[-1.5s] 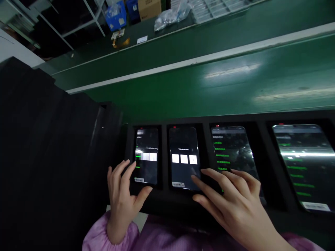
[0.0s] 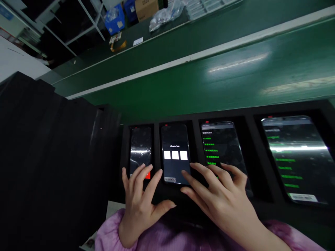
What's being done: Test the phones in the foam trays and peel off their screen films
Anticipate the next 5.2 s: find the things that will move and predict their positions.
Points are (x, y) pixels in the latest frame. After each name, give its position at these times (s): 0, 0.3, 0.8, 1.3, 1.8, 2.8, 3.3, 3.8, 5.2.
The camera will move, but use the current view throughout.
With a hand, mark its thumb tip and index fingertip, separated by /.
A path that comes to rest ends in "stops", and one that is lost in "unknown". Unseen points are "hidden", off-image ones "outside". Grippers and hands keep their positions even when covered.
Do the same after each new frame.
left hand: (170, 198)/(160, 171) (185, 195)/(169, 161) (188, 214)/(172, 172) (174, 199)/(166, 174) (172, 198)/(164, 173) (141, 178)/(136, 158) (110, 136)/(120, 125) (112, 138)/(121, 127) (139, 191)/(136, 174)
right hand: (184, 185)/(183, 172) (184, 184)/(184, 173) (258, 204)/(246, 184) outside outside/(329, 195) outside outside outside (252, 195)/(234, 184)

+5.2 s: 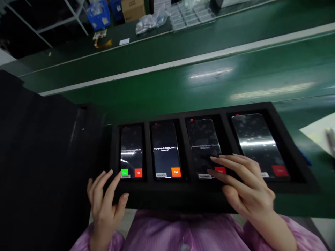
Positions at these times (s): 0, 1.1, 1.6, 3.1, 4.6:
left hand: (125, 189)/(123, 173) (122, 147)/(128, 146) (153, 156)/(154, 142) (183, 145)/(180, 139) (138, 142)/(140, 131)
right hand: (220, 181)/(208, 173) (219, 196)/(207, 177) (285, 186)/(257, 167) (283, 121)/(255, 126) (198, 140)/(192, 130)

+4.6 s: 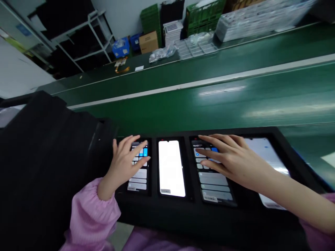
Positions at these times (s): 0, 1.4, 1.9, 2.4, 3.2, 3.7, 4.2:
black foam tray with four phones: (199, 171) (199, 171) (199, 171) (185, 124) (182, 100) stops
clear screen film: hidden hidden hidden (258, 179) (258, 179) (258, 179) (261, 206)
left hand: (144, 157)/(147, 146) (128, 162)/(131, 151) (129, 164)/(129, 152) (129, 142)/(118, 130) (161, 149)/(158, 148) (211, 158)/(205, 153) (241, 195)/(247, 210)

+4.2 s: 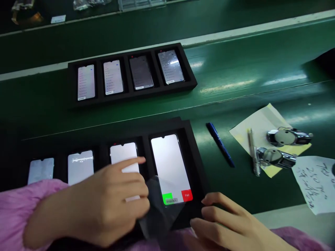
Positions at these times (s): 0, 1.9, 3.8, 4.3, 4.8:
clear screen film: (160, 206) (167, 160) stops
clear screen film: (124, 155) (111, 226) (111, 180) (92, 175) (92, 175)
clear screen film: (81, 166) (81, 166) (81, 166) (45, 218) (89, 163)
left hand: (140, 202)/(145, 216) outside unknown
right hand: (201, 231)/(183, 229) (150, 246)/(136, 239) (131, 185)/(130, 188) unknown

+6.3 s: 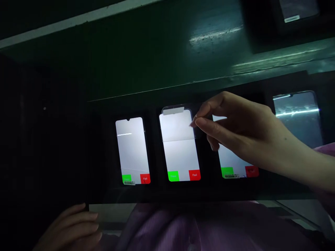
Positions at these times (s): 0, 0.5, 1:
clear screen film: (178, 129) (179, 142) (179, 142)
clear screen film: (132, 151) (102, 177) (125, 145)
right hand: (196, 124)/(201, 119) (156, 208)/(145, 200) (131, 139)/(129, 145)

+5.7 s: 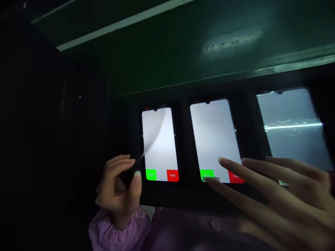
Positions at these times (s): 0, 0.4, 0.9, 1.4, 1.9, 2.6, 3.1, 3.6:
clear screen film: (153, 136) (167, 146) stops
left hand: (135, 171)/(132, 165) (156, 202)/(149, 183) (205, 178)/(195, 155) (198, 156)/(188, 134) (150, 161)/(135, 144) (153, 160)/(136, 146) (151, 159)/(133, 145) (192, 197)/(187, 170)

